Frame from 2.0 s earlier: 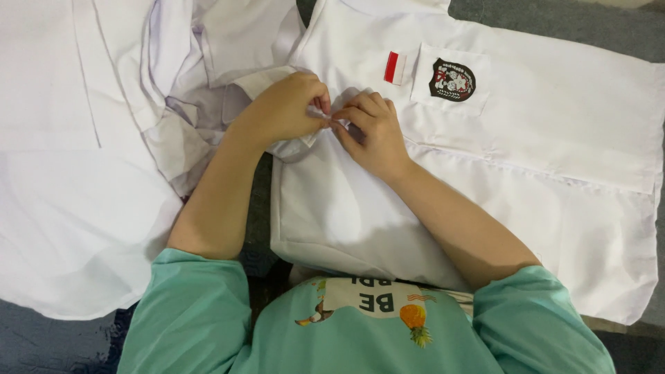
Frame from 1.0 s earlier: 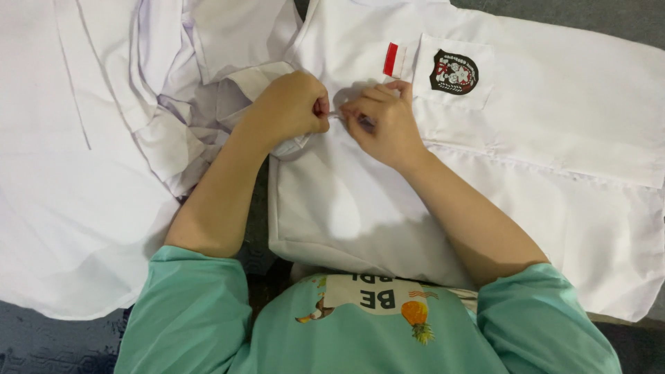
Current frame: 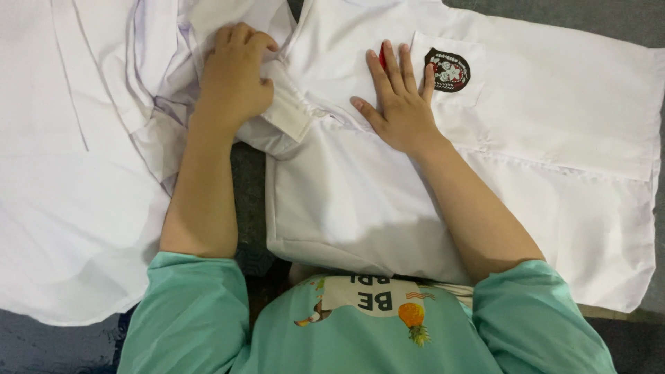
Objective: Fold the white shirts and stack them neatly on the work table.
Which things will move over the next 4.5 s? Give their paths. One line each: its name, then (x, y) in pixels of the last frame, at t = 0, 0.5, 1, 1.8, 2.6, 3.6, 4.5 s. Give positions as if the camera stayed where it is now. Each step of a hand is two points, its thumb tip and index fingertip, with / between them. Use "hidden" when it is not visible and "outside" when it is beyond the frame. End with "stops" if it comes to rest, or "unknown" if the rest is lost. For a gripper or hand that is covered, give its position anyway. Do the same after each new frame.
left hand: (265, 80)/(271, 50) (287, 124)/(315, 122) (314, 132)/(327, 121) (373, 122)/(375, 118) (362, 123)/(371, 111) (368, 120)/(371, 117) (366, 131)/(367, 119)
right hand: (356, 99)/(371, 52) (359, 98)/(371, 54) (392, 127)/(399, 113) (380, 141)/(383, 140) (374, 137)/(372, 133) (375, 129)/(380, 130) (378, 126)/(386, 129)

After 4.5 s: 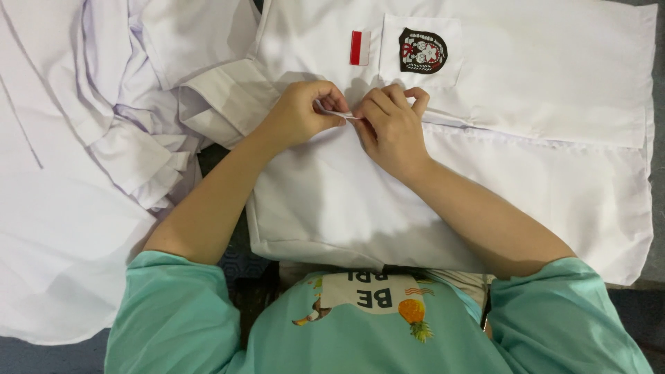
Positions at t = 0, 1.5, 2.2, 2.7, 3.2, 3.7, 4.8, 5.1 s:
white shirt with crest and flag patch: (428, 127) (425, 126) (417, 122) (419, 124) (420, 123) (420, 126) (419, 127) (413, 123)
left hand: (344, 123)/(344, 111) (334, 110)/(303, 31) (259, 110)/(296, 60) (341, 119)/(342, 113) (337, 114)/(338, 108) (342, 114)/(336, 113) (294, 107)/(336, 102) (304, 116)/(333, 103)
right hand: (355, 116)/(363, 119) (380, 108)/(381, 87) (415, 110)/(405, 109) (393, 121)/(403, 116) (396, 117)/(405, 114) (392, 116)/(403, 115) (418, 129)/(409, 123) (406, 119)/(402, 117)

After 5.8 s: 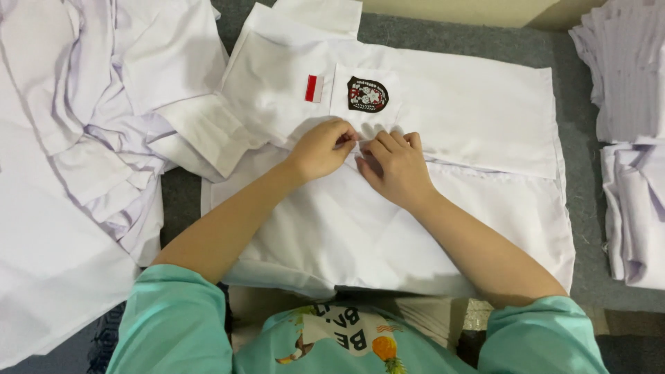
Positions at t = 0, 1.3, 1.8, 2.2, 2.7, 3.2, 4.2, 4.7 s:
left hand: (352, 144)/(353, 141) (356, 147)/(358, 144) (357, 149)/(358, 145) (359, 154)/(361, 150) (356, 158)/(357, 150) (358, 161)/(353, 153) (362, 157)/(358, 150) (362, 158)/(356, 152)
right hand: (360, 163)/(366, 156) (364, 159)/(366, 159) (363, 154)/(368, 155) (365, 156)/(370, 139) (366, 153)/(372, 156) stops

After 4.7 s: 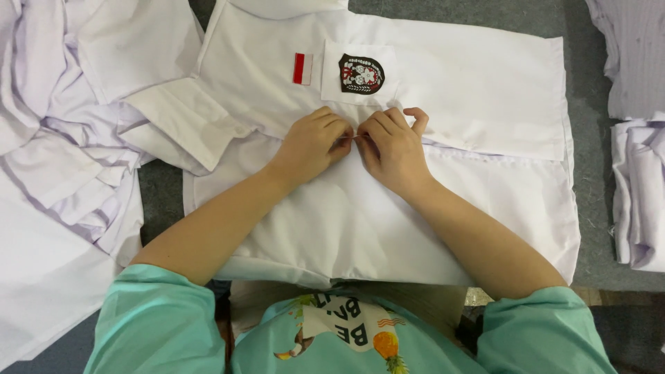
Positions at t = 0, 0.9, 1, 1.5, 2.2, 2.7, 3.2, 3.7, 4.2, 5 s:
right hand: (361, 136)/(363, 137) (362, 135)/(363, 137) (361, 134)/(361, 136) (362, 132)/(361, 137) (362, 145)/(371, 149) (368, 148)/(370, 143) (366, 145)/(366, 141) (366, 144)/(364, 146) (361, 144)/(362, 142) (366, 145)/(369, 145)

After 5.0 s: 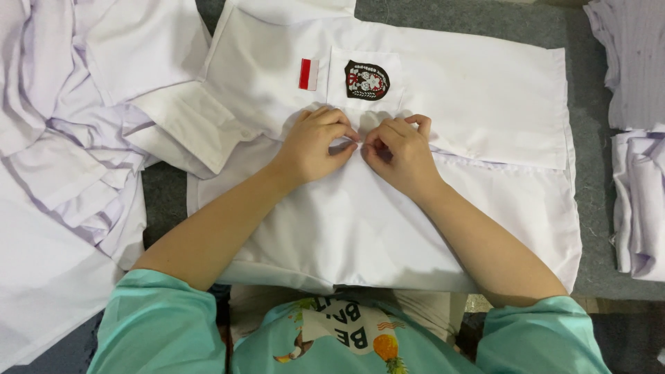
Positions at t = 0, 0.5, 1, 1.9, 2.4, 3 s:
right hand: (368, 146)/(370, 146) (363, 148)/(367, 143) (362, 147)/(366, 144) (364, 145)/(368, 144) (390, 142)/(387, 138) (437, 123)/(432, 116)

